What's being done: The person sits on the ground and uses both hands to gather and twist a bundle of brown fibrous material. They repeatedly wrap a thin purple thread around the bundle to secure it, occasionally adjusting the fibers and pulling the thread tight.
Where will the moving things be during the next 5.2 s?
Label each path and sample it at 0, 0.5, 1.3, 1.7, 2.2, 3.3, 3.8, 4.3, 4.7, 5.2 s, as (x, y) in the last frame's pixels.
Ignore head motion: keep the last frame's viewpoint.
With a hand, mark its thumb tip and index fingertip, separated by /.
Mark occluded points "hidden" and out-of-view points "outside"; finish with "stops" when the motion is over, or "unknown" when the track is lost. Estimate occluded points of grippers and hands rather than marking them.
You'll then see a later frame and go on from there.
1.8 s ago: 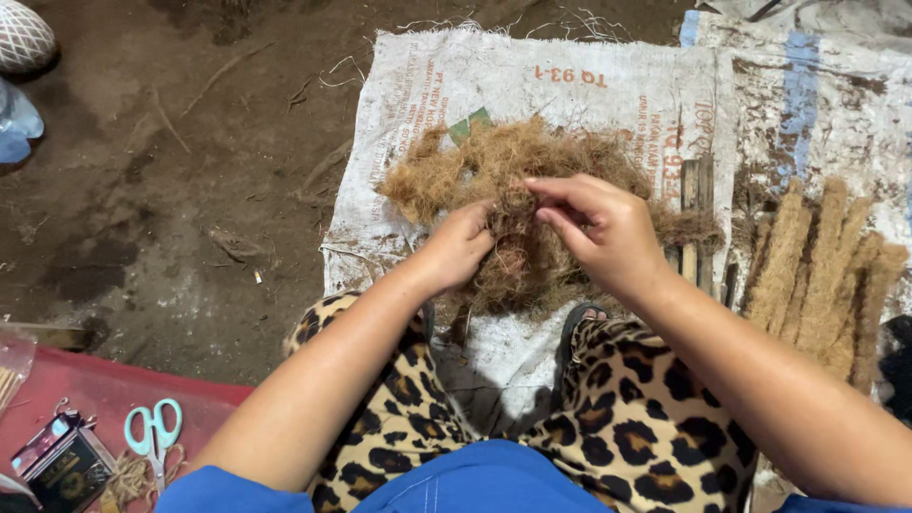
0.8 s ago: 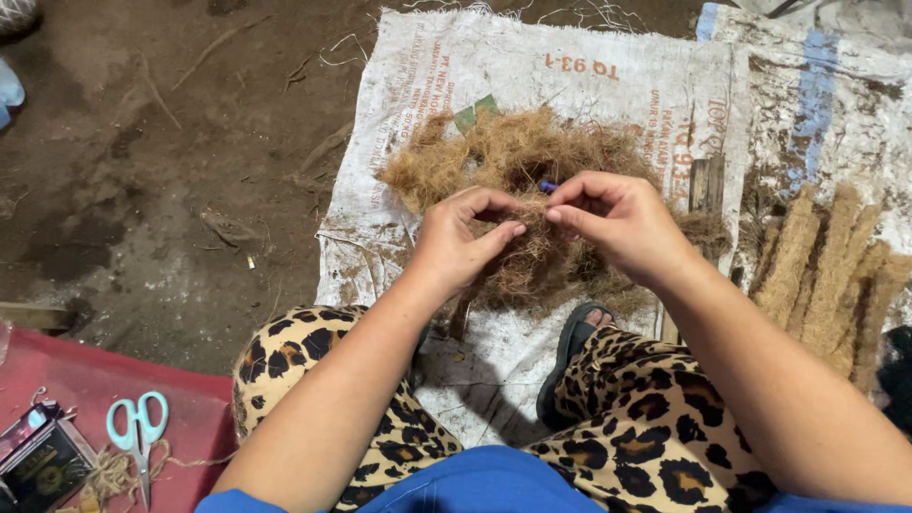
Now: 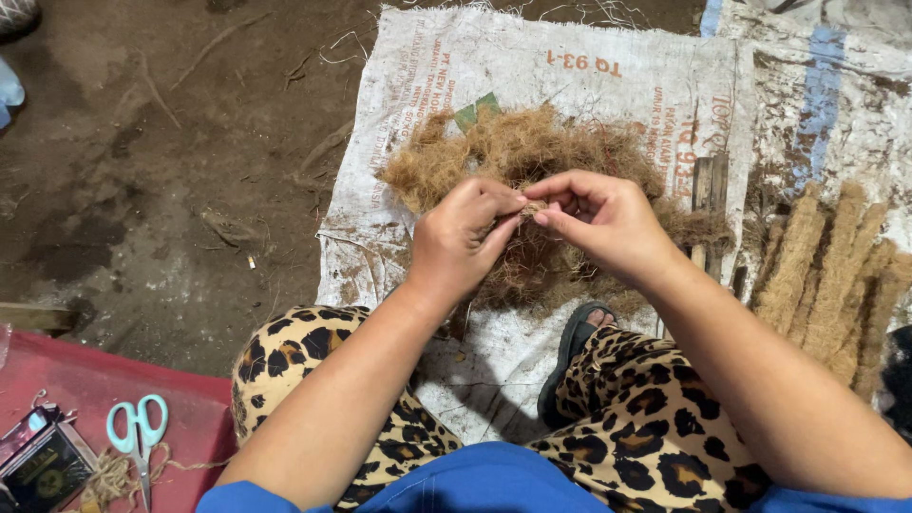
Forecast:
brown coconut fiber bundle: (527, 222) (507, 226) (513, 227) (506, 227) (504, 227) (507, 229) (513, 235) (517, 251) (513, 280) (517, 205)
left hand: (520, 219)/(520, 205) (497, 191)/(500, 208) (518, 214)/(530, 191) (518, 218)/(523, 207) (520, 221)/(521, 206) (520, 223)/(515, 202) (536, 237)/(541, 199) (547, 245)/(491, 146) (542, 246)/(540, 223) (540, 207)/(525, 183)
right hand: (539, 218)/(530, 195) (528, 231)/(518, 210) (544, 218)/(542, 199) (568, 216)/(584, 222) (563, 193)/(570, 213) (561, 220)/(582, 242) (556, 211)/(580, 226) (525, 194)/(561, 200) (521, 223)/(533, 210) (502, 269)/(508, 270)

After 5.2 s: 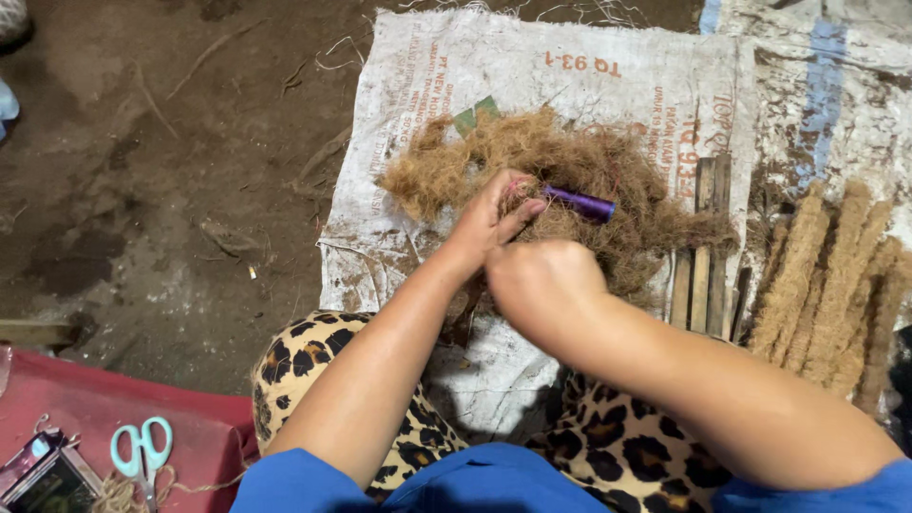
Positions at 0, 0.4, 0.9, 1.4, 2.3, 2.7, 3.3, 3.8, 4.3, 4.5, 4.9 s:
brown coconut fiber bundle: (519, 207) (506, 211) (502, 219) (492, 224) (501, 232) (493, 233) (486, 225) (478, 224) (485, 219) stops
left hand: (542, 208)/(527, 184) (527, 197)/(508, 166) (521, 222)/(496, 164) (483, 200)/(493, 180) (503, 215)/(506, 210) (491, 200)/(500, 197) (493, 235)/(486, 185) (512, 237)/(487, 196) (507, 224)/(491, 192) (508, 221)/(494, 193) (504, 222)/(489, 185)
right hand: (505, 271)/(511, 272) (502, 295)/(515, 314) (553, 227)/(570, 247) (528, 208)/(553, 232) (523, 198)/(539, 221) (514, 197)/(534, 221) (511, 198)/(538, 222) (541, 236)/(581, 253) (509, 304)/(553, 312) (492, 307)/(541, 308) (520, 290)/(571, 297)

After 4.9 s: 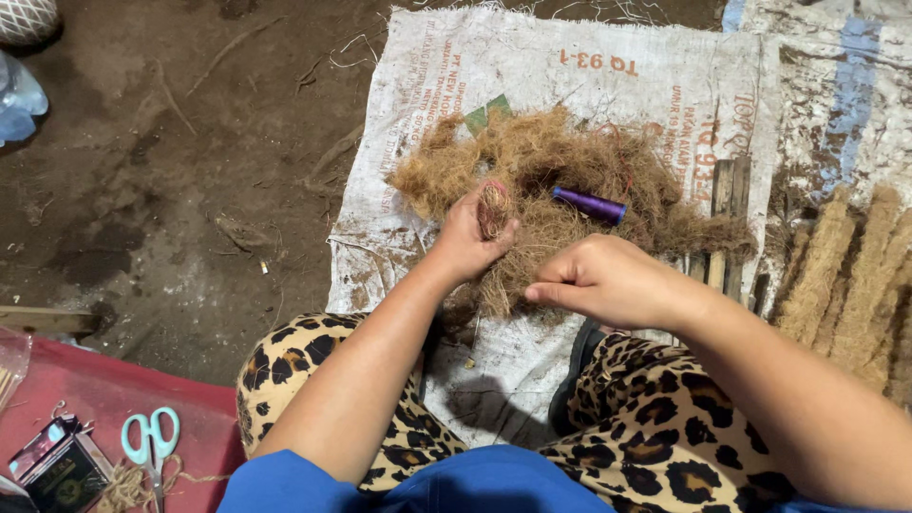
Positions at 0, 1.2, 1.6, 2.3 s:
left hand: (518, 226)/(503, 188) (507, 222)/(493, 185) (512, 236)/(503, 195) (515, 261)/(510, 201)
right hand: (531, 297)/(584, 306) (504, 256)/(537, 284) (517, 235)/(515, 247) (525, 221)/(561, 234)

